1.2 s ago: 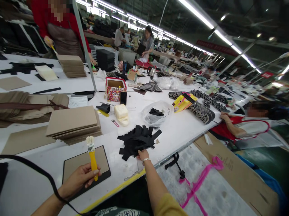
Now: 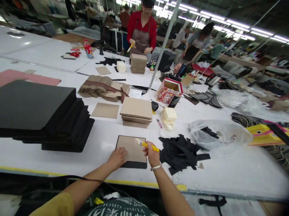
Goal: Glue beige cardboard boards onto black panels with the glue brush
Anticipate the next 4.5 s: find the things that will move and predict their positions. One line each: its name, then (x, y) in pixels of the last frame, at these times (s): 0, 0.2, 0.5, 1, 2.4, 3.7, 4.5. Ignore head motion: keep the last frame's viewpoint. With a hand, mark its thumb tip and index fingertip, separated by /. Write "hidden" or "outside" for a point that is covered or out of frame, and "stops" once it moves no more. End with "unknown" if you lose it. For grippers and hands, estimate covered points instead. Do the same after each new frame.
yellow-handled glue brush: (147, 145) (134, 139) (127, 136) (151, 140) (170, 150) (171, 150) (173, 152)
black fabric strip: hidden hidden hidden hidden (158, 153) (160, 158) (164, 155)
left hand: (125, 161)/(128, 152) (123, 164)/(127, 153) (123, 164)/(126, 152) (123, 163)/(127, 153) (158, 156)/(157, 152) (164, 156)/(161, 159) (167, 153)/(165, 154)
right hand: (149, 143)/(144, 143) (134, 136)/(133, 138) (124, 135)/(125, 137) (149, 138)/(149, 140) (163, 150)/(166, 148) (164, 150)/(166, 148) (169, 147)/(168, 148)

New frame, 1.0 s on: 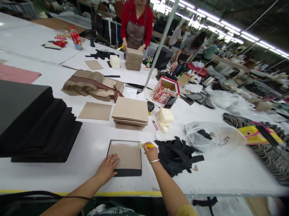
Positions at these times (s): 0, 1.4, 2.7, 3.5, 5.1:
yellow-handled glue brush: (146, 146) (167, 159) (168, 160) (171, 162) (150, 149)
black fabric strip: hidden (154, 163) (157, 169) (162, 166) (131, 149)
left hand: (115, 172)/(119, 160) (155, 166)/(153, 160) (161, 167)/(157, 169) (164, 164)/(162, 163) (119, 150)/(117, 152)
right hand: (145, 144)/(145, 146) (160, 159)/(163, 157) (161, 161)/(163, 157) (167, 156)/(165, 157) (145, 148)/(146, 145)

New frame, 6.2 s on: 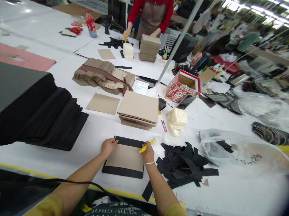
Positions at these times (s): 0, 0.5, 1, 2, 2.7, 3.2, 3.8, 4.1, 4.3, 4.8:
yellow-handled glue brush: (147, 146) (148, 145) (148, 146) (132, 146) (154, 165) (146, 155) (153, 103) (133, 97) (143, 88) (166, 103)
black fabric strip: (130, 142) (130, 142) (129, 142) (116, 148) hidden hidden hidden hidden hidden hidden
black panel: (16, 89) (16, 89) (16, 89) outside (125, 164) (126, 160) (122, 177) stops
left hand: (118, 140)/(115, 146) (118, 140)/(115, 146) (116, 141)/(115, 140) outside (100, 161)/(102, 158) (110, 157)/(106, 162) (142, 133)/(147, 121) (146, 134)/(148, 117) (147, 134)/(149, 117) (145, 120)/(147, 115)
right hand: (144, 145)/(144, 143) (144, 145)/(145, 143) (146, 147)/(145, 143) (124, 151)/(123, 146) (147, 161)/(149, 158) (141, 154)/(145, 149) (152, 101)/(149, 102) (132, 92)/(133, 96) (142, 85)/(142, 90) (164, 104)/(163, 103)

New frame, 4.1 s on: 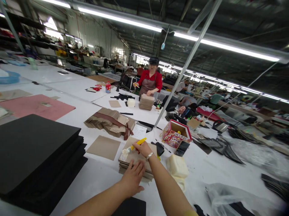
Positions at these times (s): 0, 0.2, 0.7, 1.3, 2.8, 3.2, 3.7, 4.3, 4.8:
yellow-handled glue brush: (135, 146) (142, 137) (162, 153) outside outside outside outside outside outside
beige cardboard board: (137, 154) (137, 154) (137, 154) (137, 157) outside stops
left hand: (145, 189)/(146, 166) (147, 189)/(147, 167) (144, 170)/(146, 164) (140, 170)/(141, 170) (101, 215)/outside outside outside outside (102, 215)/(103, 212)
right hand: (134, 142)/(134, 145) (142, 135)/(141, 138) (161, 154)/(159, 152) (183, 207)/(181, 198) outside outside outside outside outside

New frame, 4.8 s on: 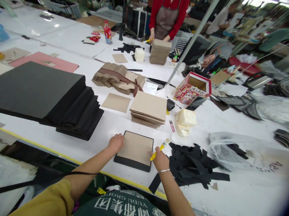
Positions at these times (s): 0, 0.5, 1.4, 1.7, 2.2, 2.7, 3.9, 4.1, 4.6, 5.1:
yellow-handled glue brush: (159, 150) (137, 136) (161, 184) (167, 177) (158, 162) (157, 145) (155, 140) (155, 139) (166, 150) (152, 144)
black fabric strip: (155, 182) (155, 182) (160, 175) (151, 174) (142, 162) (139, 142) (139, 137) stops
black panel: (36, 89) (36, 89) (36, 89) (36, 89) (36, 89) (36, 89) (36, 89) (36, 89) (36, 89) (13, 81)
left hand: (124, 143)/(124, 141) (128, 153)/(133, 147) (129, 153)/(133, 148) (144, 171)/(151, 156) (142, 164)/(138, 165) (130, 138)/(127, 141) (130, 134)/(125, 138) (129, 134)/(125, 137) (106, 136)/(106, 130) (50, 117)/(44, 97)
right hand: (152, 152)/(155, 151) (137, 134)/(136, 135) (158, 188)/(156, 185) (161, 176)/(160, 172) (151, 161)/(155, 159) (152, 144)/(154, 142) (151, 139)/(152, 138) (151, 139)/(152, 137) (159, 147)/(162, 146) (145, 142)/(147, 138)

